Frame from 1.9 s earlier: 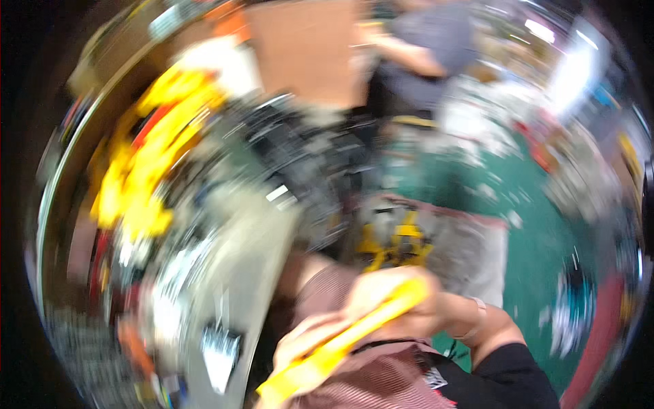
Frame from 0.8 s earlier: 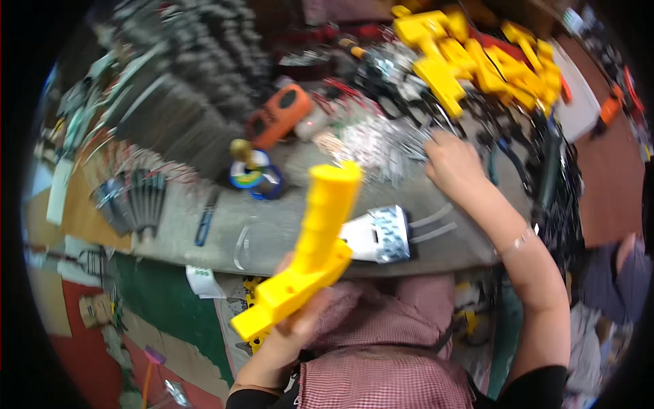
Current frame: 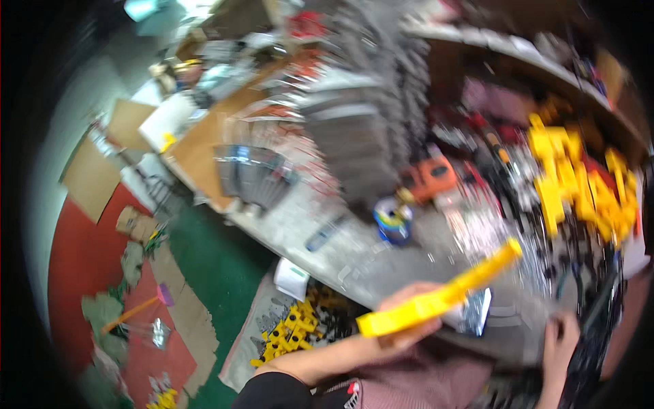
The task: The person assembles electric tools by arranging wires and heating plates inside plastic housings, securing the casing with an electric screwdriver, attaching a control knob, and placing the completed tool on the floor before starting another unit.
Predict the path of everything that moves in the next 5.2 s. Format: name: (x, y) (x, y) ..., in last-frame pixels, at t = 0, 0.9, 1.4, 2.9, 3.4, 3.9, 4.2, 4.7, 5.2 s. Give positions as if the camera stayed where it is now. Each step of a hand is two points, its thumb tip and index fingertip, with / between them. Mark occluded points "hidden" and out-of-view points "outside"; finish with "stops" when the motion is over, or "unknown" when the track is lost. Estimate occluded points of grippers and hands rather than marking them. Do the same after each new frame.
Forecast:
yellow plastic housing half with handle: (437, 302) (406, 283) (408, 277) (500, 340) (492, 343) (474, 304) (475, 314) (485, 305) (488, 309)
long silver screw: hidden hidden hidden hidden hidden (501, 357) (525, 330) (530, 322) (533, 307)
left hand: (434, 323)/(443, 302) (411, 319)/(403, 280) (417, 308)/(408, 273) (479, 347)/(491, 316) (473, 352)/(486, 329) (470, 334)/(479, 311) (470, 332)/(478, 308) (472, 323)/(478, 303) (476, 317)/(486, 298)
right hand: (553, 323)/(556, 320) (526, 283)/(528, 272) (514, 272)/(515, 257) (556, 322)/(561, 309) (513, 343)/(521, 328) (523, 340)/(522, 314) (552, 325)/(562, 306) (564, 312)/(575, 303) (567, 294)/(577, 286)

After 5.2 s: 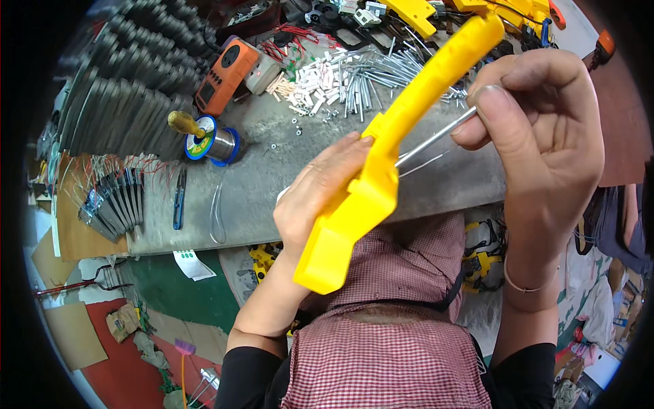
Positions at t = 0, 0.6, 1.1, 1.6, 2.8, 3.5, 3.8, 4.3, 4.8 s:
yellow plastic housing half with handle: (378, 169) (378, 153) (387, 153) (397, 152) (418, 177) (408, 181) stops
heating plate with perforated metal bracket: (282, 193) (282, 193) (282, 193) (282, 193) (351, 192) (349, 203) (346, 201) (347, 197) (345, 207)
long silver screw: (435, 137) (440, 119) (446, 128) (421, 166) hidden hidden hidden hidden hidden
dark green electric screwdriver: (556, 81) (556, 81) (556, 81) (556, 81) (556, 81) (556, 81) (558, 93) (554, 117) (513, 130)
left hand: (369, 188)/(360, 156) (368, 178)/(362, 140) (373, 177)/(367, 140) (375, 192)/(375, 152) (384, 227)/(373, 129) (382, 231)/(375, 150) (381, 230)/(377, 155) (385, 226)/(376, 143) (384, 231)/(376, 148)
right hand: (496, 91)/(508, 70) (503, 77)/(515, 59) (495, 88)/(514, 75) (448, 162)/(439, 138) (443, 197)/(429, 154) (451, 185)/(449, 147) (545, 125)/(569, 101) (586, 91)/(553, 64) (552, 109)/(533, 97)

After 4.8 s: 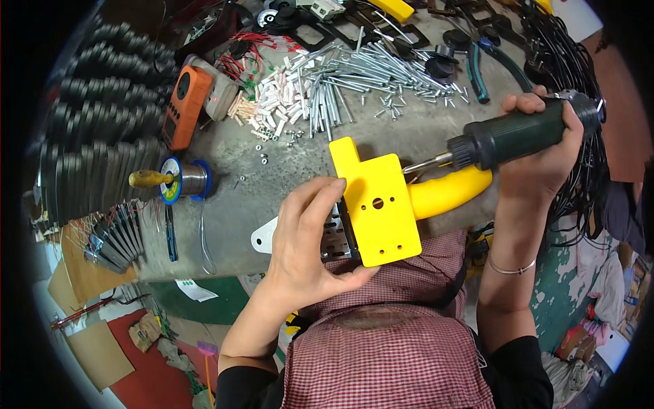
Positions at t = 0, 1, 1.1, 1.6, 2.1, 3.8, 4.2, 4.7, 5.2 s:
yellow plastic housing half with handle: (390, 204) (394, 195) (394, 195) (394, 195) (393, 197) (388, 194) (391, 188) stops
heating plate with perforated metal bracket: (325, 234) (312, 224) (312, 224) (312, 224) (331, 228) (305, 231) (294, 223) stops
dark green electric screwdriver: (516, 135) (519, 128) (520, 128) (523, 125) (516, 134) (557, 155) (535, 191) (527, 185) (531, 185)
left hand: (367, 258)/(343, 180) (250, 186)/(249, 181) (245, 185)/(244, 180) (250, 184)/(247, 179) (321, 198)/(317, 187) (355, 236)/(327, 173) (373, 248)/(339, 175) (269, 163)/(263, 160) (325, 243)/(316, 243)
right hand: (564, 104)/(540, 88) (566, 104)/(539, 79) (568, 104)/(540, 80) (572, 100)/(544, 80) (562, 113)/(539, 100) (608, 139)/(580, 111) (591, 179)/(567, 154) (582, 170)/(560, 142) (581, 169)/(557, 141)

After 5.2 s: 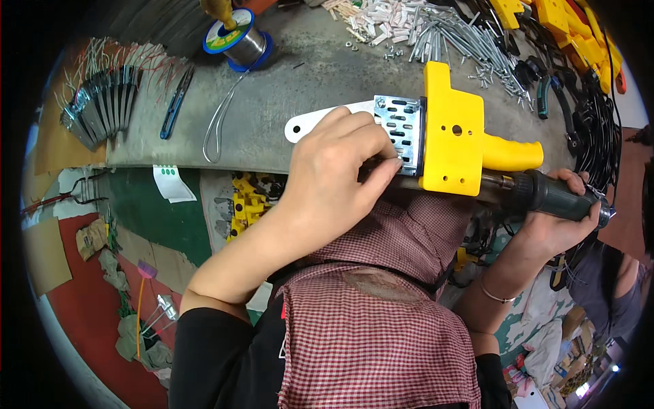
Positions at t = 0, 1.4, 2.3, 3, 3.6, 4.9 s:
yellow plastic housing half with handle: (465, 139) (446, 138) (445, 137) (441, 138) (446, 143) (430, 152)
heating plate with perforated metal bracket: (368, 125) (372, 119) (371, 116) (364, 119) (369, 120) (339, 134)
dark green electric screwdriver: (554, 197) (546, 188) (545, 188) (550, 196) (562, 188) (598, 147)
left hand: (386, 161)/(381, 155) (376, 158)/(377, 151) (374, 159)/(377, 151) (366, 165)/(365, 157) (381, 179)/(380, 163) (313, 133)/(311, 88)
right hand: (594, 202)/(583, 174) (577, 188)/(561, 165) (576, 191)/(559, 169) (583, 199)/(566, 177) (607, 186)/(590, 164) unknown

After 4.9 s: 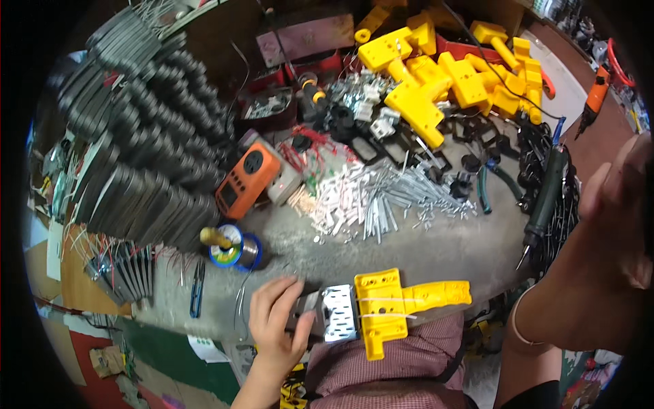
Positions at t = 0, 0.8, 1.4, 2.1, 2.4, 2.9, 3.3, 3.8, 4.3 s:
yellow plastic housing half with handle: (393, 305) (394, 304) (394, 305) (390, 297) (388, 301) (389, 303) (393, 288) (387, 293) (387, 293)
heating plate with perforated metal bracket: (327, 313) (335, 308) (338, 310) (341, 306) (344, 308) (346, 311) (343, 304) stops
green indicator light with red and black wires: hidden hidden hidden (387, 265) (362, 261) (353, 281) (377, 252) stops
indicator light with red and black wires: hidden hidden hidden (422, 242) (398, 254) (419, 231) (439, 207) (401, 244) (408, 244)
left hand: (310, 313)/(299, 287) (347, 326)/(324, 290) (359, 332)/(336, 289) (363, 333)/(339, 286) (366, 337)/(337, 286) (364, 338)/(336, 290) (362, 333)/(334, 283) stops

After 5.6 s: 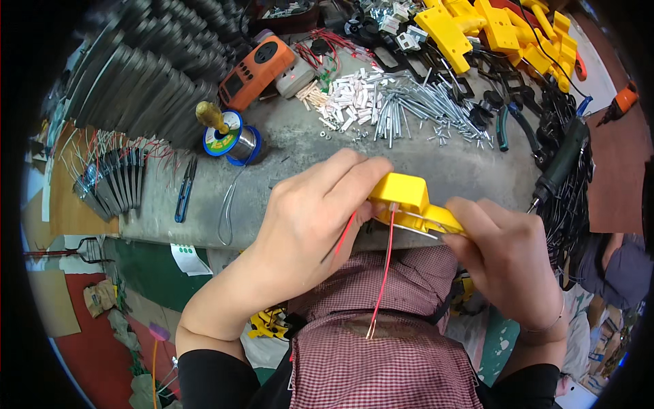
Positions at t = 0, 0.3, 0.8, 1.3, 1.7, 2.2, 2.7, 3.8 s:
yellow plastic housing half with handle: (411, 202) (385, 210) (369, 209) (393, 215) (401, 225) stops
heating plate with perforated metal bracket: hidden hidden hidden (332, 228) (299, 215) stops
green indicator light with red and black wires: (342, 235) (271, 221) (329, 180) (368, 154) (367, 155) (375, 138) stops
indicator light with red and black wires: (386, 264) (289, 245) (354, 190) (394, 157) (385, 164) (420, 169) (425, 186) (411, 190)
left hand: (364, 207)/(389, 170) (336, 210)/(341, 174) (323, 164)/(328, 147) (369, 171)/(376, 162) (362, 169)/(369, 147) (375, 175)/(394, 138) (400, 190)/(406, 180) (394, 193)/(396, 184)
right hand: (461, 243)/(460, 216) (424, 236)/(428, 221) (404, 222)/(400, 196) (416, 185)/(423, 176) (387, 180)/(392, 169) (410, 176)/(411, 165) (434, 188)/(436, 186) (426, 202)/(425, 191)

